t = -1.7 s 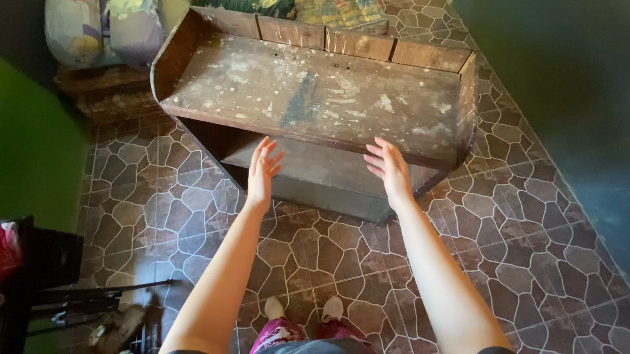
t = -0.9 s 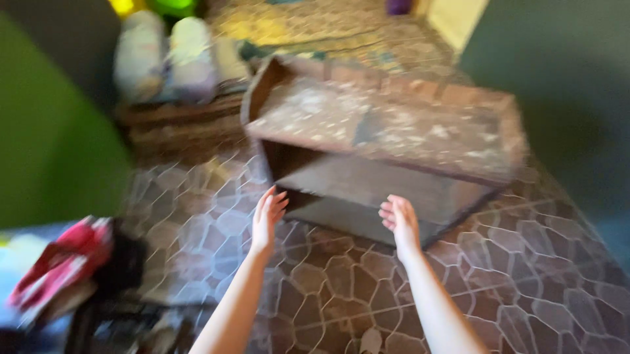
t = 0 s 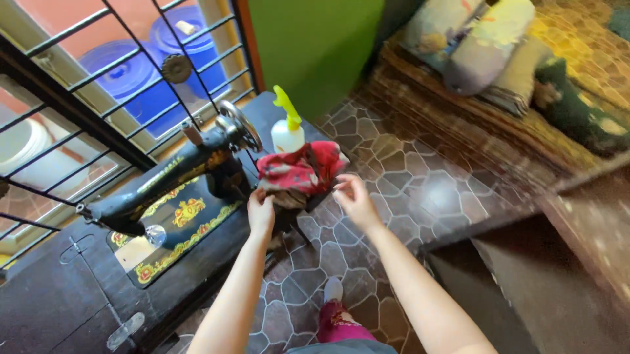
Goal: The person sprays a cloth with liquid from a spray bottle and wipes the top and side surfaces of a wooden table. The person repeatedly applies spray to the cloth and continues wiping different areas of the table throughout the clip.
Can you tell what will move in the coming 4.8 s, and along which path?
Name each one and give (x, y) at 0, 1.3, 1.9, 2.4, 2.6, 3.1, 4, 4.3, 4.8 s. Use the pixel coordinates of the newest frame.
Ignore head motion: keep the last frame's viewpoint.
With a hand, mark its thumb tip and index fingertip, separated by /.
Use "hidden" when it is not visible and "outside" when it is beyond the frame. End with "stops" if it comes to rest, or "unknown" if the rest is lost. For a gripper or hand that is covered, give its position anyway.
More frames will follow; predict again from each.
red and brown patterned cloth: (300, 172) (358, 187) (406, 174) (384, 184) (372, 170) (384, 205) (355, 186) (354, 193) (326, 188)
left hand: (272, 194)/(261, 186) (309, 182)/(306, 175) (356, 133)/(359, 122) (386, 158)/(382, 153) (380, 190)/(392, 176) (367, 161)/(371, 159) (331, 171)/(339, 139) (330, 168)/(333, 153) (316, 171)/(322, 173)
right hand: (336, 191)/(340, 176) (373, 139)/(366, 144) (476, 149)/(470, 149) (413, 147)/(395, 154) (391, 161)/(392, 155) (425, 151)/(391, 150) (367, 185)/(380, 149) (378, 184)/(381, 173) (320, 195)/(320, 181)

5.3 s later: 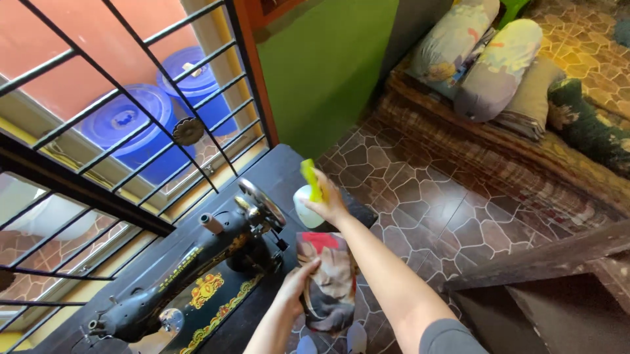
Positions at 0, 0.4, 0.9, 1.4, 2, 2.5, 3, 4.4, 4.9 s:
red and brown patterned cloth: (327, 279) (338, 254) (404, 245) (448, 256) (445, 247) (360, 239) (298, 281) outside outside
white spray bottle with yellow trigger: (311, 199) (405, 231) outside outside outside (452, 324) (322, 211) hidden hidden
left hand: (317, 260)/(325, 260) (331, 248)/(338, 245) (385, 223)/(400, 222) (429, 234)/(441, 231) (425, 232)/(432, 222) (340, 226)/(350, 216) (283, 287)/(280, 265) (621, 289)/(629, 283) (611, 199)/(613, 181)
right hand: (302, 200)/(312, 168) (410, 213)/(414, 181) (448, 321)/(443, 293) outside/(512, 329) outside/(515, 328) (427, 291)/(426, 258) (314, 201)/(321, 174) outside outside

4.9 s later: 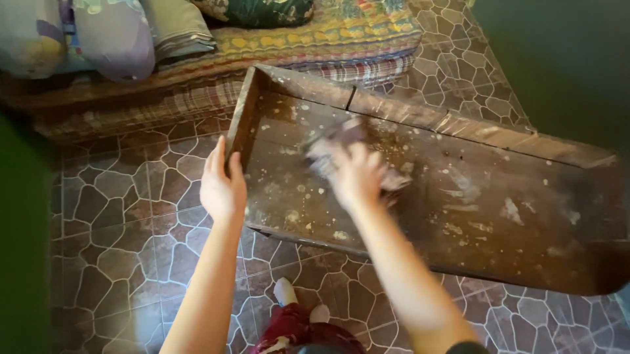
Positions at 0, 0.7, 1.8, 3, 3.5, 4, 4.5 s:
red and brown patterned cloth: (346, 157) (307, 200) (270, 205) (410, 146) (316, 225) (268, 211) (288, 222)
left hand: (235, 155)/(220, 137) (237, 156)/(227, 139) (216, 199)/(218, 181) (234, 198)/(226, 185) (233, 199)/(223, 181) (213, 202)/(214, 179) (213, 200)/(189, 184)
right hand: (331, 172)/(332, 150) (314, 212)/(295, 194) (273, 219)/(261, 203) (392, 154)/(389, 138) (317, 238)/(309, 225) (273, 228)/(259, 214) (288, 245)/(278, 226)

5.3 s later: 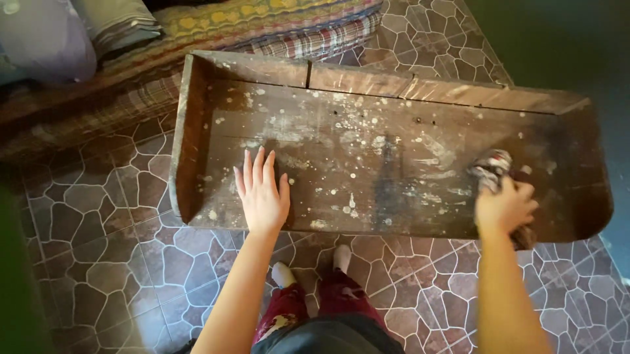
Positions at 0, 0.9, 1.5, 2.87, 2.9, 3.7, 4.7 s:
red and brown patterned cloth: (500, 189) (426, 200) (381, 122) (490, 213) (494, 208) (534, 148) (475, 154)
left hand: (284, 176)/(270, 153) (350, 181)/(338, 161) (367, 178)/(342, 157) (370, 181)/(358, 159) (369, 182)/(358, 159) (367, 180)/(354, 159) (360, 181)/(352, 168)
right hand: (475, 181)/(487, 184) (427, 217)/(426, 209) (376, 134)/(372, 121) (490, 228)/(485, 208) (492, 225)/(487, 206) (511, 155)/(529, 141) (467, 160)/(461, 153)

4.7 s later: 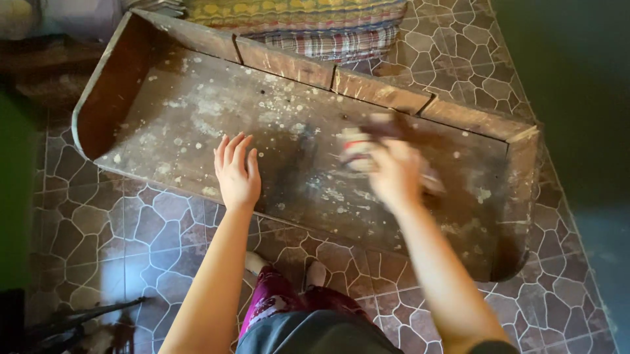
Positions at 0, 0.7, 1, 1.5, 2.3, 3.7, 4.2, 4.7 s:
red and brown patterned cloth: (384, 154) (293, 201) (340, 228) (206, 196) (250, 217) (248, 172) (158, 161) (195, 126)
left hand: (253, 152)/(248, 138) (243, 156)/(239, 139) (241, 158)/(239, 141) (107, 234)/(107, 222) (144, 212)/(132, 202) (168, 173)/(138, 184) (113, 175)/(82, 177) (137, 161)/(112, 152)
right hand: (376, 160)/(370, 150) (293, 224)/(276, 207) (352, 247)/(317, 233) (205, 211)/(177, 210) (252, 237)/(222, 226) (252, 187)/(236, 174) (170, 169)/(147, 163) (200, 129)/(183, 120)

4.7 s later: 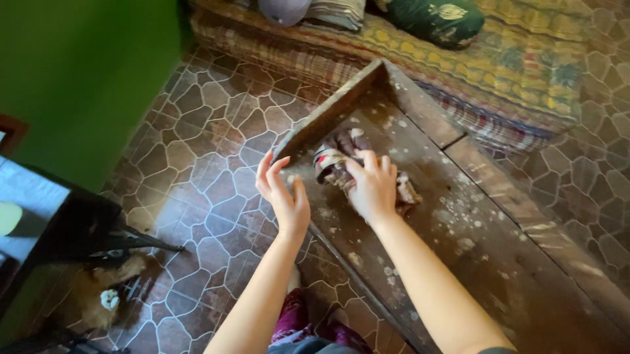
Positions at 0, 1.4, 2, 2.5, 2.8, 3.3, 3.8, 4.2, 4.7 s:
red and brown patterned cloth: (356, 169) (457, 245) (381, 183) (362, 258) (297, 282) (116, 285) (25, 312) (80, 238) (240, 216)
white spray bottle with yellow trigger: (9, 218) (9, 218) (9, 218) (9, 218) (9, 218) (9, 218) (17, 235) (120, 246) (285, 348)
left hand: (297, 178)/(286, 161) (359, 191)/(350, 168) (332, 179)/(327, 161) (297, 237)/(316, 219) (284, 277)/(293, 262) (51, 299)/(76, 281) outside/(2, 303) (51, 238)/(73, 223) (204, 205)/(232, 194)
right hand: (358, 173)/(351, 159) (442, 249)/(446, 243) (383, 194)/(373, 176) (384, 236)/(361, 233) (325, 242)/(291, 255) (138, 231)/(137, 226) outside (112, 245)/(81, 213) (261, 304)/(261, 287)

